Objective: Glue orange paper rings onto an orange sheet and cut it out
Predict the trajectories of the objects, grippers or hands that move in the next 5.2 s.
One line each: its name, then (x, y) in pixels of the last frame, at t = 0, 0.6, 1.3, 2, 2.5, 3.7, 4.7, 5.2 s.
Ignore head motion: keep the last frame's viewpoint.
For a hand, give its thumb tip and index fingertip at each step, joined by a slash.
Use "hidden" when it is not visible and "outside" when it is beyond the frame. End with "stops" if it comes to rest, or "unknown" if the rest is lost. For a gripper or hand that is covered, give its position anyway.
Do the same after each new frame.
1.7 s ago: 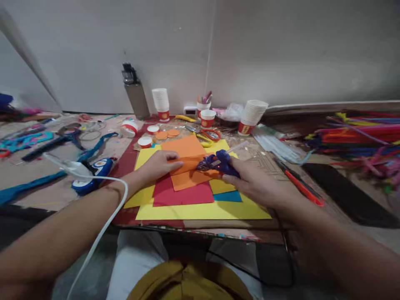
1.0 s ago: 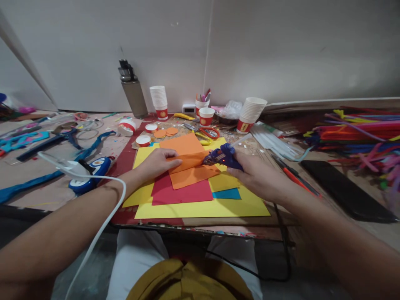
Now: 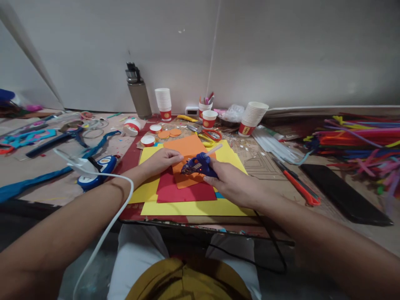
blue hot glue gun: (201, 164) (196, 165) (220, 159) (234, 153) (213, 166) (233, 155) (225, 163) (228, 158)
right hand: (202, 176)/(199, 170) (200, 176)/(198, 172) (222, 171)/(221, 169) (238, 165)/(239, 163) (214, 178)/(210, 170) (237, 167)/(236, 165) (226, 174)/(227, 172) (229, 170)/(230, 168)

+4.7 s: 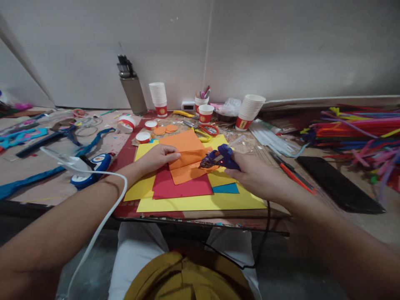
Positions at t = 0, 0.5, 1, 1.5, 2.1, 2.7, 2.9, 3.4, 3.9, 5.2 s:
blue hot glue gun: (222, 157) (225, 152) (206, 159) (207, 157) (204, 161) (214, 153) (225, 150) (225, 150) (231, 150) (256, 137)
left hand: (180, 156)/(174, 162) (181, 156)/(174, 162) (181, 156)/(177, 162) (180, 155)/(177, 162) (180, 155)/(177, 162) (181, 154)/(175, 162) (180, 155)/(176, 162) (181, 155)/(175, 162) (180, 155)/(175, 162) (179, 152)/(183, 164)
right hand: (222, 168)/(223, 166) (225, 164)/(227, 162) (206, 167)/(204, 163) (207, 167)/(207, 165) (205, 170)/(207, 169) (212, 162)/(214, 160) (225, 159)/(228, 161) (225, 159)/(229, 159) (230, 160)/(234, 161) (249, 138)/(254, 146)

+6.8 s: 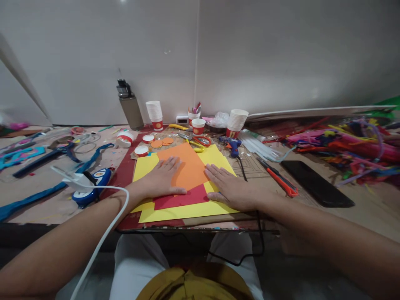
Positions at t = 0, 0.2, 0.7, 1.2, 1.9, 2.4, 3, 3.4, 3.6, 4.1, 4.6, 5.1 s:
orange paper sheet: (185, 167) (186, 168) (181, 167) (186, 166) (184, 160) (184, 161) (190, 159) stops
left hand: (186, 192)/(183, 162) (185, 179)/(182, 157) (188, 188)/(185, 160) (185, 181)/(185, 158) (192, 180)/(191, 174) (181, 165)/(180, 157) (173, 155)/(173, 151) (186, 176)/(186, 175) (186, 179)/(186, 175) (186, 181)/(188, 175) (187, 181)/(188, 174) (187, 174)/(186, 174)
right hand: (206, 197)/(205, 173) (201, 183)/(202, 158) (181, 195)/(182, 169) (201, 186)/(195, 166) (201, 173)/(203, 175) (204, 170)/(200, 172) (204, 173)/(203, 175) (203, 174)/(201, 175) (203, 173)/(202, 174) (201, 178)/(201, 171) (199, 177)/(199, 171) (199, 168)/(201, 171)

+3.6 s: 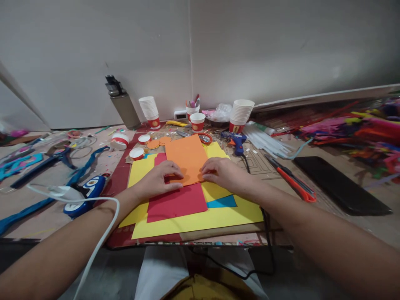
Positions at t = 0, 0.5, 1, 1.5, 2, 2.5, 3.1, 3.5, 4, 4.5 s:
blue hot glue gun: (238, 141) (238, 141) (238, 141) (238, 141) (238, 141) (235, 141) (237, 130) (216, 156) (217, 158) (214, 157)
orange paper sheet: (187, 159) (186, 160) (186, 160) (185, 159) (184, 159) (181, 158) (179, 157) stops
left hand: (183, 185)/(183, 179) (183, 187)/(185, 178) (184, 187)/(186, 177) (184, 178)/(183, 178) (185, 177)/(181, 179) (180, 173)/(178, 175) stops
right hand: (202, 176)/(201, 177) (200, 181)/(200, 174) (198, 181)/(198, 173) (198, 171)/(200, 174) (203, 167)/(202, 163) (230, 147)/(238, 145) (233, 153)/(227, 138) (217, 168)/(216, 168) (219, 167)/(220, 166) (217, 165)/(219, 165)

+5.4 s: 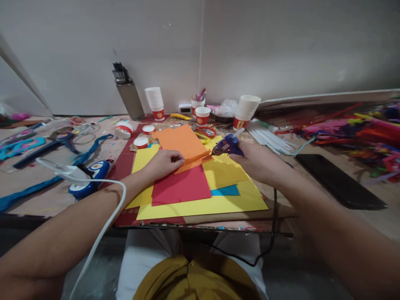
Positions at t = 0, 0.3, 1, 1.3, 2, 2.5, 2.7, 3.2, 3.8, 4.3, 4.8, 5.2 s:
blue hot glue gun: (228, 145) (222, 150) (214, 152) (209, 155) (211, 153) (195, 159) (191, 158) (201, 158) (190, 161) (207, 153) (213, 151) (226, 146)
right hand: (229, 154)/(232, 152) (224, 159)/(225, 158) (216, 162)/(218, 162) (212, 165)/(213, 162) (212, 162)/(213, 160) (198, 168)/(199, 167) (195, 168)/(196, 166) (201, 169)/(206, 167) (192, 171)/(195, 170) (207, 165)/(213, 163) (214, 161)/(218, 160) (227, 157)/(232, 155)

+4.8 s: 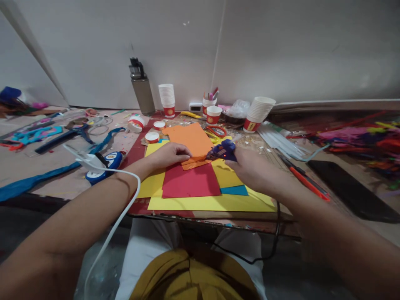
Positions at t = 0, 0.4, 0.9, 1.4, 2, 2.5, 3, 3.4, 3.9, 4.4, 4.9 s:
blue hot glue gun: (224, 150) (237, 147) (233, 146) (233, 145) (237, 150) (227, 151) (209, 153) (239, 150) (236, 148) (239, 147) (252, 150)
right hand: (225, 160)/(228, 159) (238, 157)/(243, 156) (234, 155)/(238, 154) (235, 155)/(240, 154) (237, 160)/(241, 159) (226, 161)/(229, 160) (212, 164)/(216, 162) (239, 160)/(243, 159) (237, 157)/(242, 156) (239, 156)/(244, 153) (251, 157)/(255, 163)

